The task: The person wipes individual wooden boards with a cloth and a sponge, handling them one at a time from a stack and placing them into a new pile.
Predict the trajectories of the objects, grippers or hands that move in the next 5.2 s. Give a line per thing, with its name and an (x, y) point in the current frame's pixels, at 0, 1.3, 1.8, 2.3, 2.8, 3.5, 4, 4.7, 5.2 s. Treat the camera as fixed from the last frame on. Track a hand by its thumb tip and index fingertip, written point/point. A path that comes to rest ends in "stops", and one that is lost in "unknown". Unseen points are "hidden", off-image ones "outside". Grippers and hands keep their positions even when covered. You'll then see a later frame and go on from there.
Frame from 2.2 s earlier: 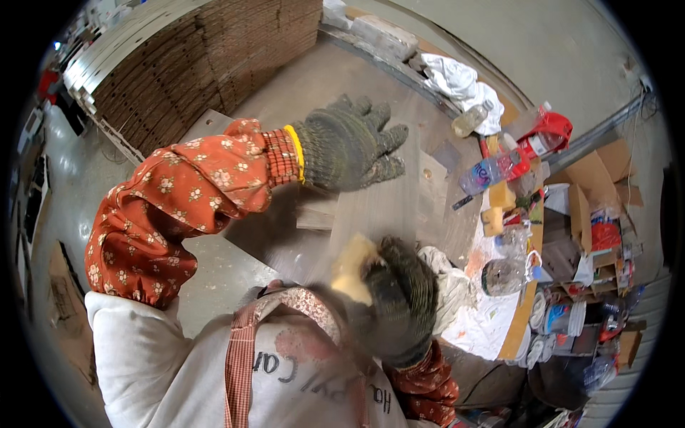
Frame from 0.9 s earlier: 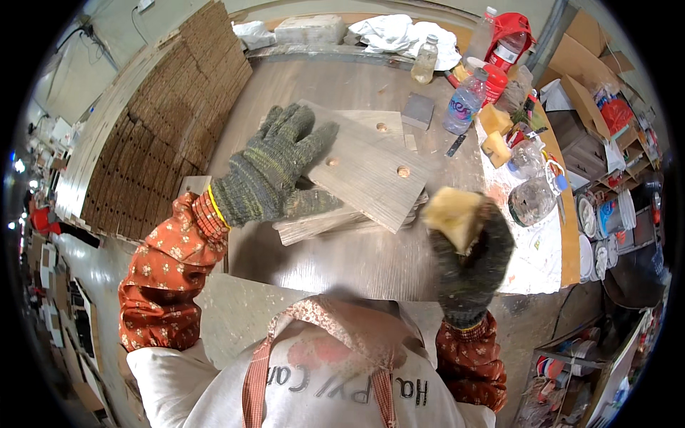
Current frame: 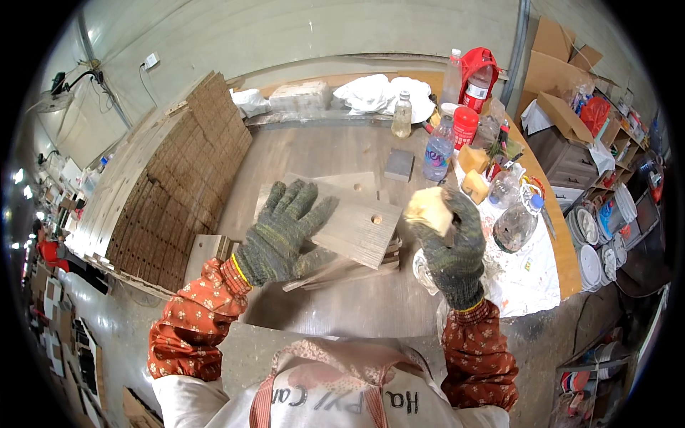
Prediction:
wooden board with drilled holes: (342, 221) (312, 205) (331, 230) (334, 229) (335, 224) (328, 212) (324, 204) (346, 225) (343, 226)
yellow sponge: (428, 210) (450, 203) (324, 296) (413, 265) (333, 250) (449, 243) (457, 261) (285, 281) (460, 202)
left hand: (318, 250)/(326, 200) (309, 210)/(305, 176) (334, 236)/(321, 186) (301, 281)/(302, 203) (299, 222)/(304, 199) unknown
right hand: (413, 226)/(437, 195) (436, 216)/(465, 192) (318, 316)/(316, 279) (402, 290)/(423, 245) (330, 265)/(334, 233) (440, 247)/(470, 225) (444, 263)/(475, 244) (290, 284)/(289, 250) (442, 214)/(466, 187)

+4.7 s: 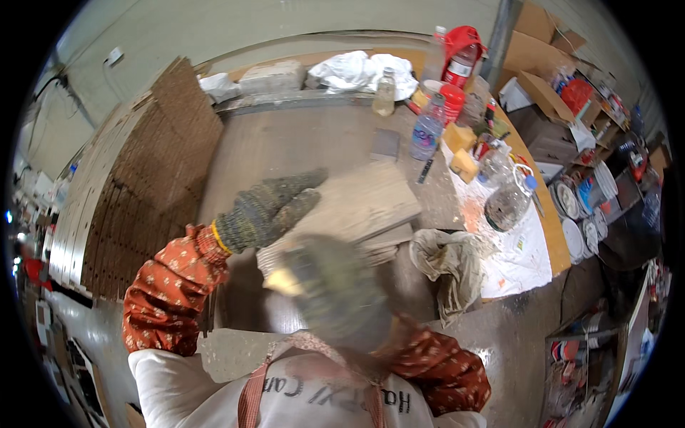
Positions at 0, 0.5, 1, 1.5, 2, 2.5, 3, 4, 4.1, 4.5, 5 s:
wooden board with drilled holes: (342, 212) (339, 213) (343, 206) (344, 214) (322, 221) (322, 227) (324, 229) (341, 210) (341, 211) (340, 206) (329, 229)
yellow sponge: (284, 281) (473, 181) (436, 206) (416, 143) (420, 231) (350, 143) (369, 187) (388, 148) (380, 143) (396, 140) (422, 219)
stained off-white cloth: (447, 265) (447, 265) (447, 265) (447, 265) (447, 265) (447, 265) (447, 265) (447, 265) (447, 265) (447, 265) (427, 255)
left hand: (305, 202)/(316, 175) (303, 199)/(311, 172) (336, 250)/(340, 175) (335, 256)/(347, 184) (285, 190)/(262, 169) (302, 185)/(293, 155) (310, 181)/(288, 157) (342, 259)/(338, 187) (341, 259)/(337, 188) (349, 251)/(312, 187) (338, 188)/(313, 172)
right hand: (288, 283)/(286, 246) (446, 197)/(470, 169) (406, 239)/(431, 187) (395, 162)/(404, 126) (396, 267)/(403, 216) (336, 172)/(332, 129) (360, 219)/(346, 172) (375, 177)/(377, 137) (367, 171)/(369, 132) (383, 152)/(386, 125) (435, 273)/(437, 238)

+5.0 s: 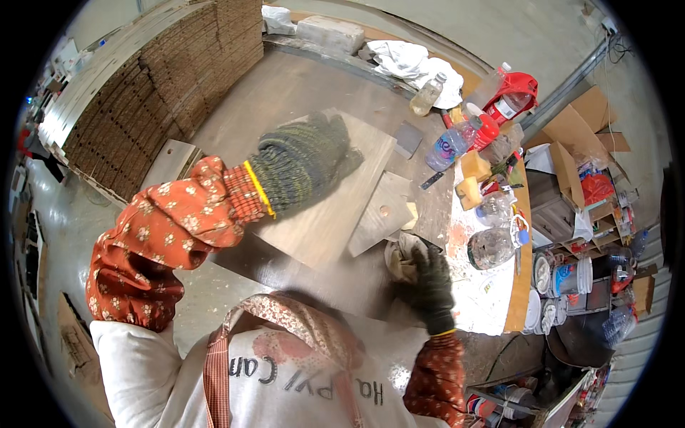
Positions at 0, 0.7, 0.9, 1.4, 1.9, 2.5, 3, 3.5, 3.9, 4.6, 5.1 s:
wooden board with drilled holes: (326, 193) (351, 156) (325, 131) (331, 174) (346, 194) (369, 173) (373, 177) (359, 213) (370, 171) (343, 175) (347, 170)
stained off-white cloth: (405, 259) (262, 187) (261, 187) (491, 154) (429, 156) (443, 120) (474, 127) (496, 153) (525, 167) (475, 144) (476, 145)
left hand: (353, 158)/(336, 133) (300, 262)/(310, 229) (296, 255)/(303, 227) (300, 212)/(309, 195) (312, 224)/(319, 202) (335, 242)/(322, 219) (330, 248)/(327, 225) (329, 263)/(326, 221) (307, 249)/(312, 197) (301, 225)/(312, 205) (299, 219)/(314, 189)
right hand: (400, 280)/(416, 248) (343, 218)/(347, 171) (304, 205)/(288, 157) (476, 183)/(502, 151) (434, 157)/(429, 125) (440, 116)/(439, 79) (432, 132)/(427, 92) (398, 175)/(387, 133) (500, 146)/(499, 134) (457, 131)/(456, 112) (462, 134)/(467, 121)

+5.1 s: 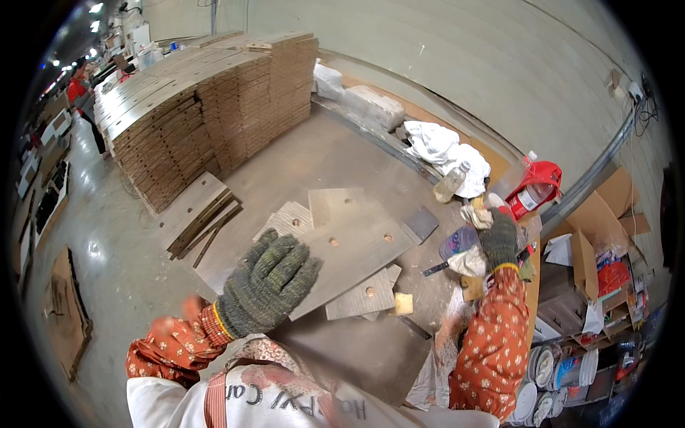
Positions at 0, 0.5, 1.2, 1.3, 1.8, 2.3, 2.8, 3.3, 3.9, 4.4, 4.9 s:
wooden board with drilled holes: (340, 251) (344, 259) (348, 256) (347, 256) (333, 259) (336, 264) (324, 272) (314, 272) (324, 274) (329, 271) (322, 269)
stained off-white cloth: (473, 238) (469, 245) (449, 279) (437, 268) (318, 301) (269, 301) (343, 257) (321, 274) (404, 245) (435, 221) (411, 215)
water bottle with blue and pink label: (460, 242) (518, 238) (452, 246) (440, 253) hidden hidden hidden (462, 233) stops
left hand: (289, 286)/(306, 263) (301, 290)/(320, 262) (313, 293)/(326, 261) (314, 294)/(330, 262) (328, 294)/(339, 252) (345, 281)/(348, 235) (310, 290)/(315, 248) (291, 297)/(308, 248) (243, 292)/(255, 270) (290, 308)/(297, 273) (276, 310)/(279, 278)
right hand: (470, 221)/(476, 208) (337, 240)/(335, 212) (320, 234)/(311, 199) (315, 230)/(305, 193) (357, 276)/(351, 233) (334, 253)/(326, 223) (368, 260)/(365, 214) (363, 268)/(360, 223) (400, 255)/(416, 216) (444, 217)/(448, 210) (404, 230)/(412, 197)

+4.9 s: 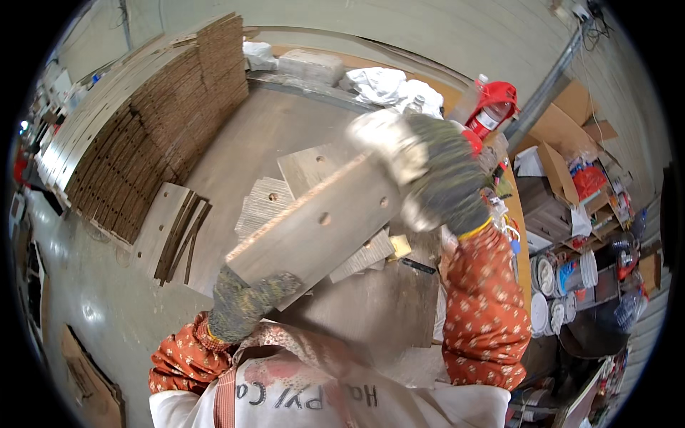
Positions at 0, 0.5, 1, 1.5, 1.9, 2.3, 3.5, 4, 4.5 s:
wooden board with drilled holes: (316, 230) (324, 234) (330, 233) (321, 241) (321, 240) (334, 229) (334, 224) (317, 216) (347, 211)
yellow sponge: (399, 246) (394, 248) (436, 208) (326, 201) (333, 191) (320, 174) (444, 227) (433, 265) (404, 253)
stained off-white cloth: (391, 150) (413, 249) (413, 249) (413, 249) (413, 249) (413, 249) (413, 249) (413, 249) (416, 227)
left hand: (283, 286)/(275, 254) (284, 265)/(291, 252) (295, 268)/(306, 244) (298, 259)/(310, 235) (301, 262)/(314, 237) (312, 275)/(313, 247) (264, 239)/(283, 225) (241, 211)/(254, 201) (310, 253)/(340, 176)
right hand: (384, 170)/(383, 137) (386, 256)/(396, 228) (425, 228)/(430, 180) (348, 214)/(318, 174) (356, 208)/(326, 172) (345, 203)/(346, 137) (417, 239)/(440, 198) (408, 271)/(425, 241) (413, 222)/(430, 197)

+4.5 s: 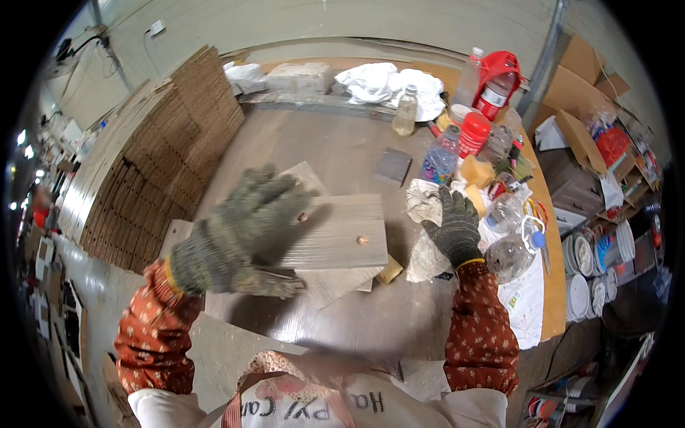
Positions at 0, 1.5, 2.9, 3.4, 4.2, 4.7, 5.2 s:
wooden board with drilled holes: (316, 232) (343, 234) (328, 232) (335, 234) (330, 236) (324, 227) (318, 224)
yellow sponge: (390, 270) (381, 267) (395, 211) (383, 220) (412, 239) (417, 277) (417, 277)
stained off-white cloth: (427, 227) (391, 292) (391, 292) (391, 292) (391, 292) (452, 222) (455, 207)
left hand: (290, 278)/(302, 197) (321, 282)/(347, 193) (325, 274)/(327, 188) (329, 273)/(335, 190) (316, 284)/(330, 196) (293, 298)/(302, 198) (282, 281)/(293, 201)
right hand: (423, 222)/(438, 192) (376, 278)/(394, 237) (392, 232)/(364, 195) (384, 236)/(364, 191) (397, 261)/(416, 214) (439, 230)/(459, 190) (473, 194)/(473, 169)

